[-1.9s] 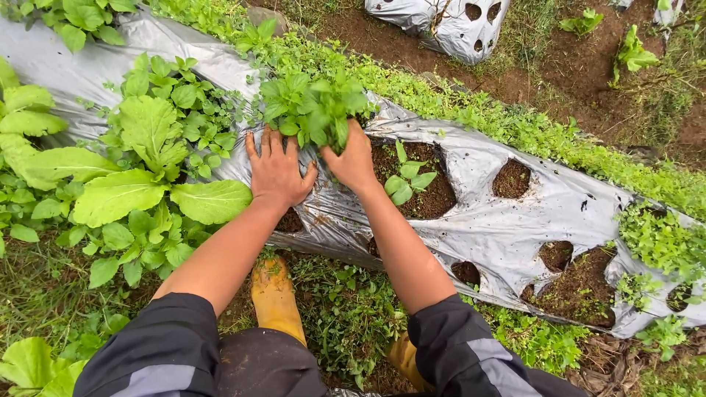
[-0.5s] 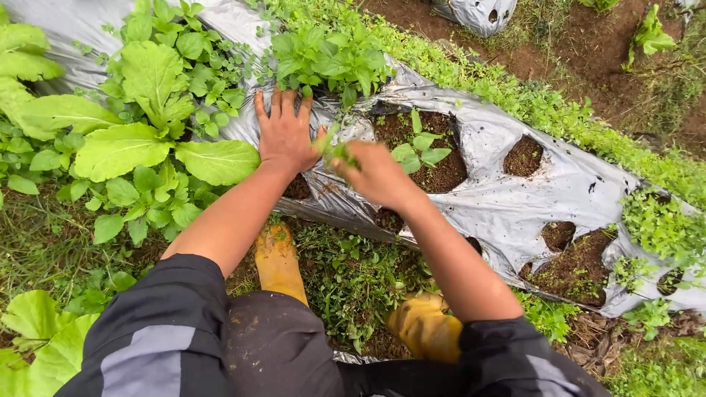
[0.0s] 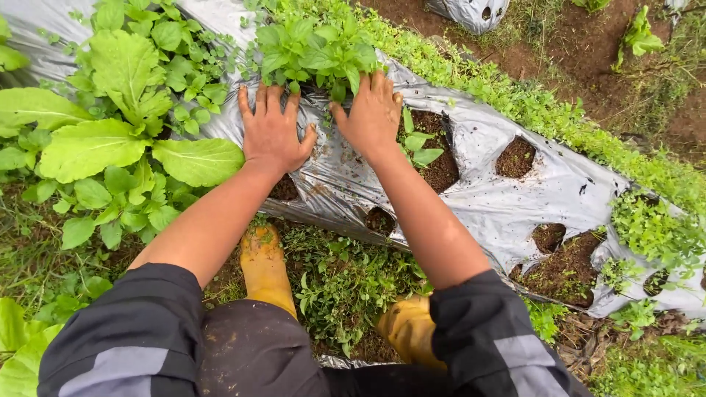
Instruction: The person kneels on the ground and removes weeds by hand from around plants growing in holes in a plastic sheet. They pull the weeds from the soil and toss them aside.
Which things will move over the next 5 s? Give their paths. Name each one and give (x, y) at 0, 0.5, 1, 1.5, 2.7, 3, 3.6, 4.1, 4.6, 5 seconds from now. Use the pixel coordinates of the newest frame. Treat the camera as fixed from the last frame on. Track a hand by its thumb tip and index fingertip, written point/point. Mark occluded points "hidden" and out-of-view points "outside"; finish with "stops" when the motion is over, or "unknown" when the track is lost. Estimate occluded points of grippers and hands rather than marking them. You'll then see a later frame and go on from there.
broad-leaved weed clump: (344, 53) (331, 54) (358, 46) (388, 0) hidden hidden hidden hidden hidden hidden
broad-leaved weed clump: (289, 51) (289, 51) (289, 51) (289, 51) (324, 34) (360, 2) (328, 232) (336, 274) stops
right hand: (331, 105)/(356, 79) (326, 86)/(332, 64) (338, 77)/(336, 87) (360, 24)/(349, 31) (334, 64)/(333, 53) (352, 23)/(364, 14) (342, 249)/(346, 257) (344, 77)/(363, 68) (376, 45)/(385, 66) (349, 71)/(354, 73)

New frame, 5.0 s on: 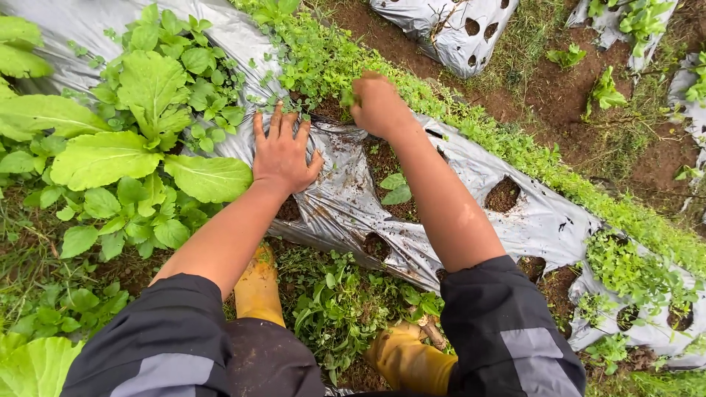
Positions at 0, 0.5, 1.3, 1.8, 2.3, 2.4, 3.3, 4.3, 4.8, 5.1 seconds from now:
bunch of small-leaved weeds: (306, 79) (306, 79) (306, 79) (306, 78) (312, 71) (319, 70) (356, 26) hidden hidden hidden
bunch of small-leaved weeds: hidden hidden hidden hidden hidden hidden (333, 77) (333, 77) (380, 59) (332, 110)
right hand: (356, 107)/(361, 109) (342, 93)/(348, 109) (309, 96)/(317, 84) (307, 86)/(311, 76) (305, 86)/(323, 81) (309, 82)/(329, 85) (336, 45)/(348, 39) (333, 109)/(355, 96) (366, 76)/(365, 76) (350, 123)/(339, 103)

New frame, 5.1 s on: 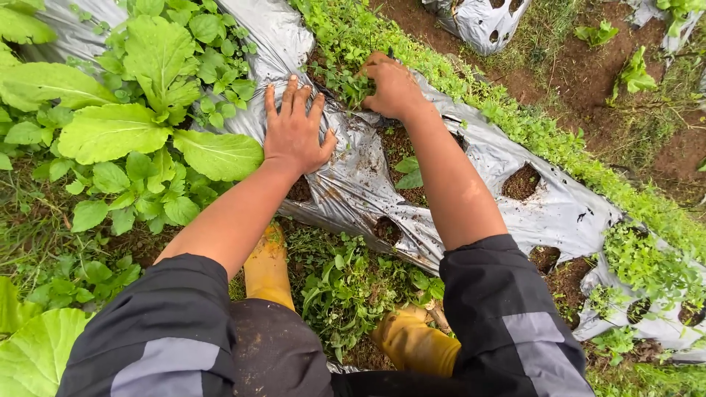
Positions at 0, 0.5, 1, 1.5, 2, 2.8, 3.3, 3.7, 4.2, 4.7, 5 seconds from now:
bunch of small-leaved weeds: (351, 84) (431, 47) (349, 316) hidden hidden hidden hidden hidden hidden hidden hidden
left hand: (333, 130)/(321, 93) (331, 128)/(323, 93) (315, 152)/(315, 112) (225, 239)/(224, 212) outside/(388, 313) (454, 242)/(393, 192) (364, 204)/(333, 166) (375, 206)/(326, 144) (375, 198)/(318, 137) (357, 193)/(305, 161) (353, 194)/(304, 173)
right hand: (370, 98)/(359, 77) (414, 73)/(414, 80) (352, 326)/(357, 318) (315, 288)/(312, 284) (395, 175)/(397, 160) (393, 142)/(391, 147) (445, 269)/(445, 267) (462, 175)/(453, 155) (449, 145)/(451, 145) (428, 148)/(432, 142) (443, 157)/(440, 158)

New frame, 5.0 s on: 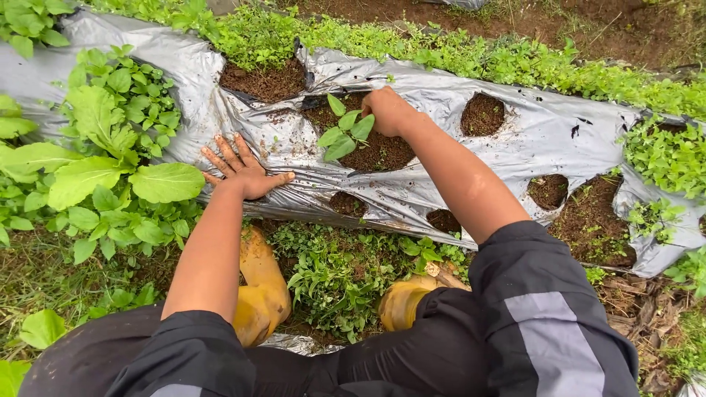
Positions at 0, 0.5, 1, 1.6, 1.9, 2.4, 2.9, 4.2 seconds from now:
left hand: (296, 178)/(262, 174) (299, 173)/(245, 150) (296, 176)/(256, 162) (297, 179)/(266, 174) stops
right hand: (369, 116)/(366, 118) (355, 116)/(346, 103) (372, 137)/(369, 124) (365, 161)/(374, 158) (385, 156)/(384, 147) (374, 185)/(373, 183) (397, 129)/(395, 120) (396, 151)/(391, 156)

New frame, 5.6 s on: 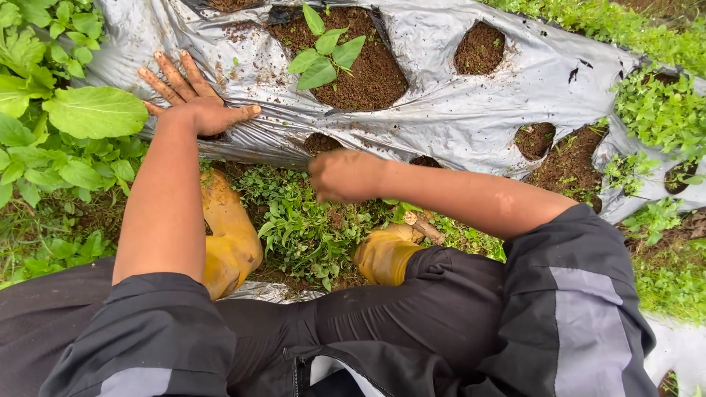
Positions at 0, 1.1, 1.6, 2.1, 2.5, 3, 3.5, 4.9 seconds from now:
left hand: (262, 105)/(215, 104) (261, 110)/(204, 90) (261, 114)/(202, 86) (262, 115)/(197, 76) (260, 115)/(196, 74) (262, 115)/(189, 62) (261, 118)/(190, 65) (273, 129)/(220, 80)
right hand: (319, 198)/(328, 189) (310, 77)/(301, 66) (297, 75)/(286, 46) (318, 55)/(314, 43) (299, 52)/(306, 50) (305, 164)/(301, 176) (293, 70)/(295, 55) (565, 253)/(545, 214)

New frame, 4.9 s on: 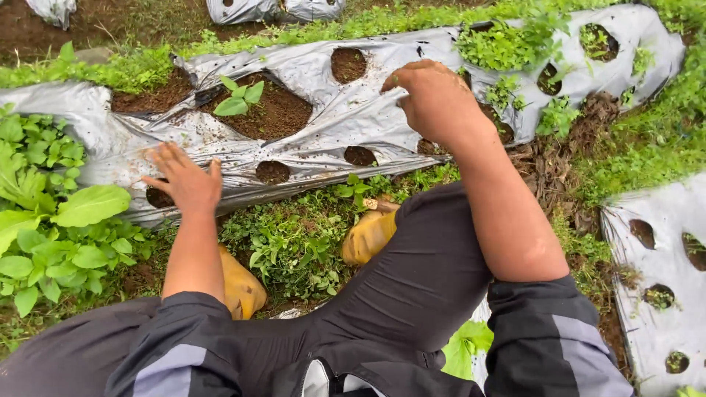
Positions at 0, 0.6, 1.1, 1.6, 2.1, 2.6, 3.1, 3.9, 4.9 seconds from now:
small sickle with wooden handle: (381, 205) (381, 205) (381, 205) (381, 205) (381, 205) (381, 205) (381, 205) (370, 194) (194, 234)
handful of thin leafy weeds: hidden hidden hidden hidden hidden hidden hidden (189, 255) (196, 278)
left hand: (225, 161)/(176, 143) (153, 124)/(123, 134) (145, 242)/(141, 224) (79, 253)/(75, 238) (126, 262)/(122, 255) (167, 239)/(152, 262) (165, 253)/(160, 263) (164, 224)/(161, 256) (173, 257)/(178, 260)
right hand: (411, 103)/(390, 92) (365, 160)/(358, 141) (285, 205)/(283, 201) (116, 244)/(83, 229) (155, 241)/(146, 247) (187, 268)/(177, 267) (302, 168)/(301, 168) (370, 198)/(377, 188) (197, 240)/(196, 228)

